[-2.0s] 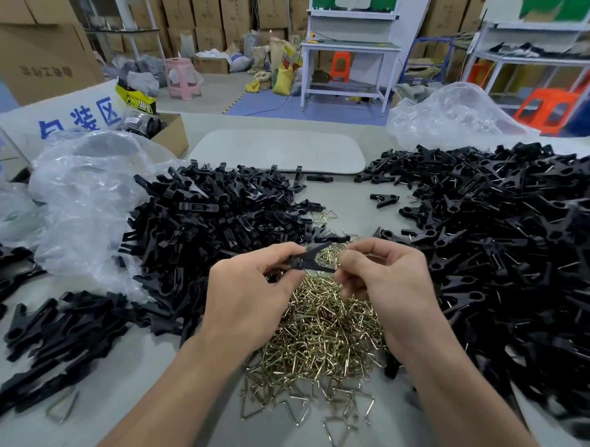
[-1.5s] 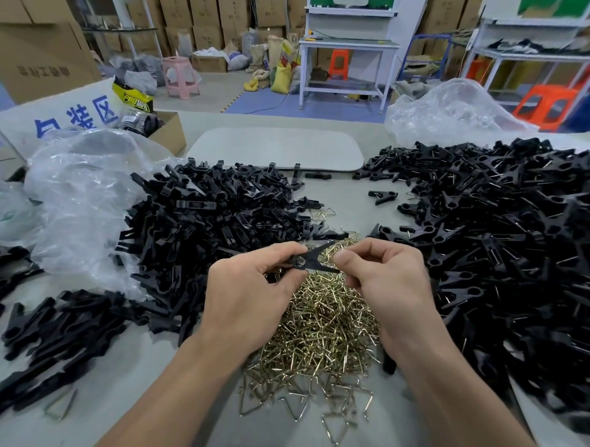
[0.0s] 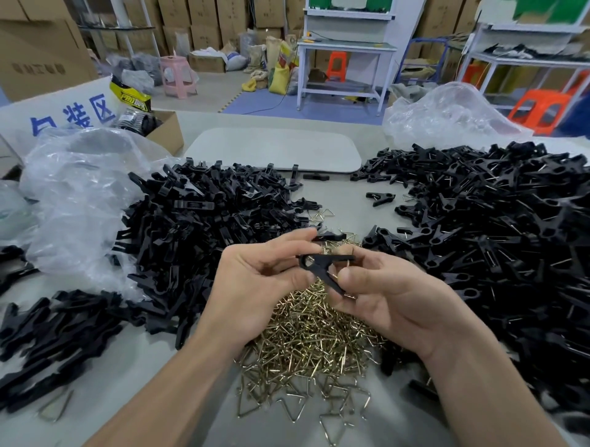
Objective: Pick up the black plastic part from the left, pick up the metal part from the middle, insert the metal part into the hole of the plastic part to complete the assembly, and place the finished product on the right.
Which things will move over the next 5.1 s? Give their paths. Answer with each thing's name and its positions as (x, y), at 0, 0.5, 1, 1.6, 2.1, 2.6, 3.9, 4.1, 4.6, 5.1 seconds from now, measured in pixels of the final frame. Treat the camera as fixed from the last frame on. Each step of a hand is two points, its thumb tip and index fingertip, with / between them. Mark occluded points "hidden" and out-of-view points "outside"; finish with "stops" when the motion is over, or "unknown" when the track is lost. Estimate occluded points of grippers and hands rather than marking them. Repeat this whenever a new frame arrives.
black plastic clip: (324, 267) (333, 259) (348, 250) hidden hidden hidden hidden hidden hidden hidden
black plastic clip: hidden hidden hidden hidden (312, 243) (327, 261) (326, 252) (341, 255) (325, 259) (302, 260)
left hand: (313, 282)/(318, 245) (252, 267)/(266, 208) (234, 258)/(256, 219) (259, 270)/(263, 253) (256, 241)/(261, 229) (296, 262)/(297, 241) (294, 243)/(300, 245) (296, 264)/(307, 247) (304, 284)/(305, 256) (316, 274)/(319, 237)
right hand: (338, 290)/(321, 260) (329, 270)/(316, 250) (343, 260)/(334, 243) (303, 264)/(278, 244) (318, 251)/(307, 253) (342, 258)/(329, 244) (336, 263)/(340, 271) (340, 265)/(353, 274) (327, 276)/(332, 270) (305, 277)/(309, 263)

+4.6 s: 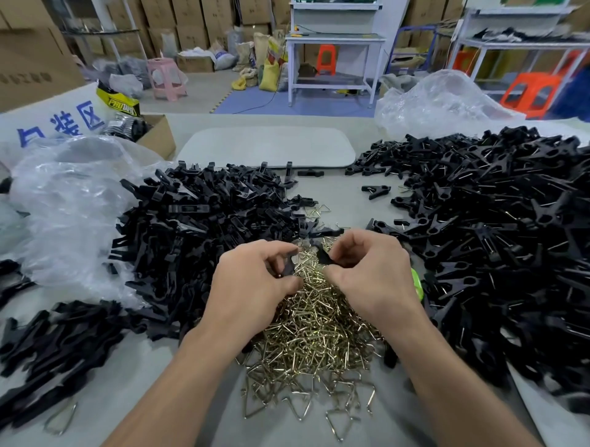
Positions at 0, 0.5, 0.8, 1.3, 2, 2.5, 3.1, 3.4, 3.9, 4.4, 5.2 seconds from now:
black plastic clip: (324, 255) (300, 258) (306, 248) (304, 255) (307, 263) (318, 258) (294, 236) (284, 230) stops
black plastic clip half: (289, 265) (294, 257) (301, 248) (299, 254) (303, 261) hidden hidden hidden hidden hidden hidden
left hand: (304, 282)/(303, 253) (315, 271)/(316, 234) (303, 264)/(305, 233) (308, 270)/(308, 249) (315, 274)/(317, 251) (301, 253)/(307, 244) (284, 245)/(294, 222) (272, 236)/(272, 210) (272, 238)/(272, 214) (276, 240)/(285, 223) (275, 237)/(284, 217)
right hand: (326, 273)/(331, 266) (304, 274)/(307, 261) (313, 264)/(316, 254) (313, 275)/(319, 269) (323, 278)/(326, 275) (298, 271)/(308, 258) (325, 237)/(324, 235) (299, 280)/(299, 294) (318, 277)/(315, 281) (304, 274)/(309, 290) (308, 258)/(310, 272)

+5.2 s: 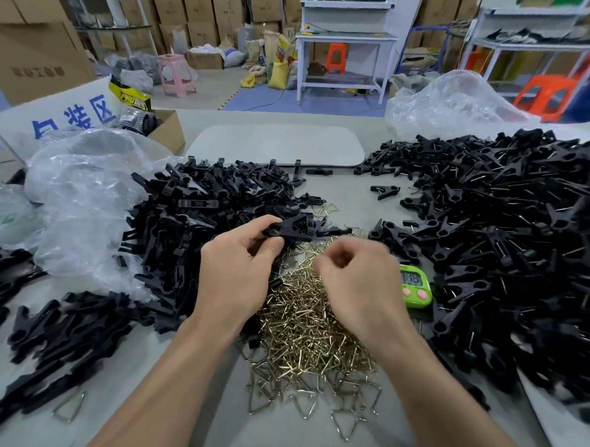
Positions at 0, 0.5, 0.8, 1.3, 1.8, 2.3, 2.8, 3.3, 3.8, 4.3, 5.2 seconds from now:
black plastic clip: (292, 229) (296, 233) (297, 234) (298, 235) (305, 241) (313, 239) (315, 244) (331, 268) (338, 236) (359, 229) hidden
triangular brass wire spring: hidden (357, 253) (353, 240) (342, 239) (335, 240) (330, 239) (325, 244) (339, 271) (342, 234) (361, 225) hidden
left hand: (283, 234)/(293, 215) (286, 240)/(296, 220) (288, 240)/(299, 223) (288, 241)/(298, 221) (294, 250)/(304, 227) (303, 251)/(303, 217) (306, 255)/(305, 221) (326, 275)/(336, 240) (281, 248)/(292, 211) (246, 240)/(257, 203) (265, 265)/(277, 225)
right hand: (315, 256)/(317, 270) (334, 271)/(337, 262) (335, 263)/(346, 234) (347, 245)/(331, 235) (340, 245)/(337, 251) (336, 239)/(335, 248) (327, 257)/(326, 258) (329, 281)/(284, 257) (330, 251)/(314, 245) (350, 244)/(339, 234) (332, 237)/(305, 221)

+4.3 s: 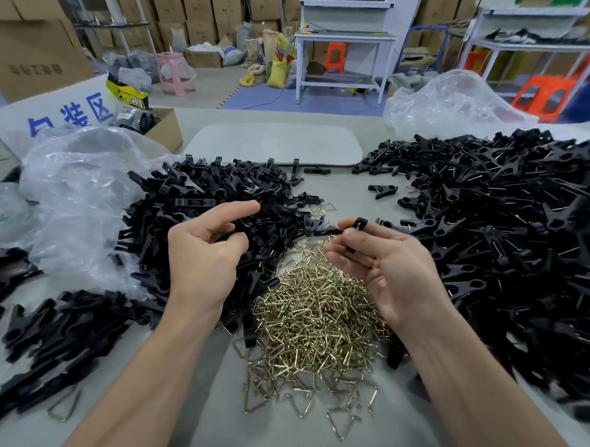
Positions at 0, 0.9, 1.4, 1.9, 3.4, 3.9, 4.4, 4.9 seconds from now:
black plastic clip: hidden (307, 220) (314, 249) (332, 242) (308, 247) (315, 244) (309, 251) (302, 251)
black plastic clip half: hidden hidden (280, 263) (299, 253) (298, 251) (305, 260) (301, 250) (279, 250)
left hand: (244, 239)/(255, 202) (263, 264)/(275, 224) (302, 258)/(308, 222) (282, 264)/(290, 251) (291, 256)/(291, 219) (308, 252)/(316, 226) (308, 261)/(300, 246) (310, 265)/(301, 244)
right hand: (347, 243)/(337, 233) (329, 236)/(303, 220) (320, 255)/(307, 239) (333, 250)/(339, 236) (300, 266)/(299, 260) (309, 262)/(309, 268) (297, 264)/(294, 262) (292, 261)/(293, 269)

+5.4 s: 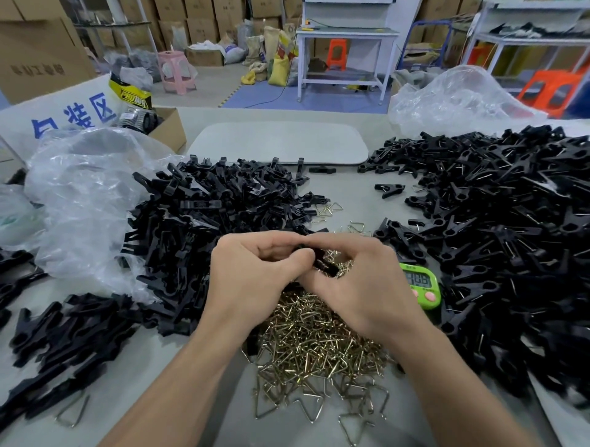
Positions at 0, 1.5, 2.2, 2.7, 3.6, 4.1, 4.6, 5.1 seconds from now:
black plastic clip: (322, 263) (303, 236) (300, 235) (300, 234) (306, 239) (321, 241) (318, 240) (315, 240)
triangular brass wire spring: hidden (336, 245) (344, 250) (346, 253) (352, 235) (335, 234) stops
left hand: (310, 253)/(313, 234) (288, 242)/(293, 222) (285, 244)/(288, 224) (287, 241)/(284, 214) (291, 246)/(304, 235) (311, 250)/(314, 231) (308, 250)/(310, 226) (301, 245)/(310, 223)
right hand: (299, 271)/(292, 245) (340, 249)/(334, 244) (347, 260)/(339, 254) (353, 258)/(341, 258) (363, 230)/(352, 230) (344, 233)/(343, 232) (343, 235)/(343, 227) (338, 250)/(337, 239)

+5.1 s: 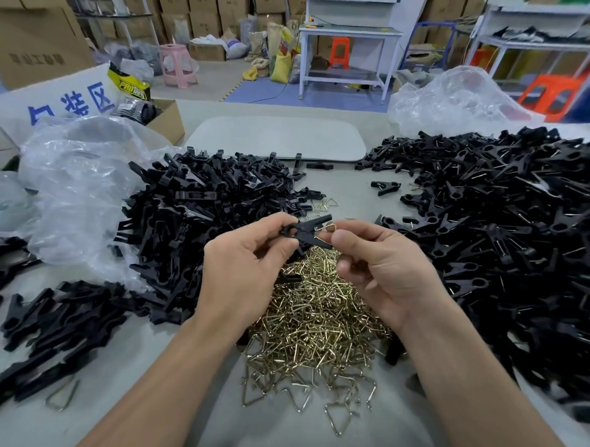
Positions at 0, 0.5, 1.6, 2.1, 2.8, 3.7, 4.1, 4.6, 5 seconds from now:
black plastic clip: (308, 232) (317, 236) (319, 237) (350, 226) hidden hidden hidden hidden hidden
triangular brass wire spring: (325, 230) (329, 235) (330, 235) (360, 223) hidden hidden hidden hidden hidden
black plastic clip half: hidden hidden hidden hidden (295, 248) (327, 254) (307, 232) stops
black plastic clip half: hidden hidden hidden hidden hidden (264, 241) (293, 235) (293, 236) (302, 240)
left hand: (294, 238)/(303, 215) (303, 245)/(308, 219) (308, 247)/(306, 215) (255, 221)/(259, 195) (279, 252)/(286, 227) (286, 234)/(286, 233) (286, 236)/(289, 228) (297, 249)/(294, 214) (305, 252)/(305, 221)
right hand: (330, 243)/(329, 232) (329, 241)/(300, 235) (322, 239)/(287, 241) (355, 227)/(329, 229) (288, 257)/(282, 227) (307, 259)/(313, 254) (322, 228)/(314, 247) (316, 237)/(316, 237) (309, 243)/(306, 233)

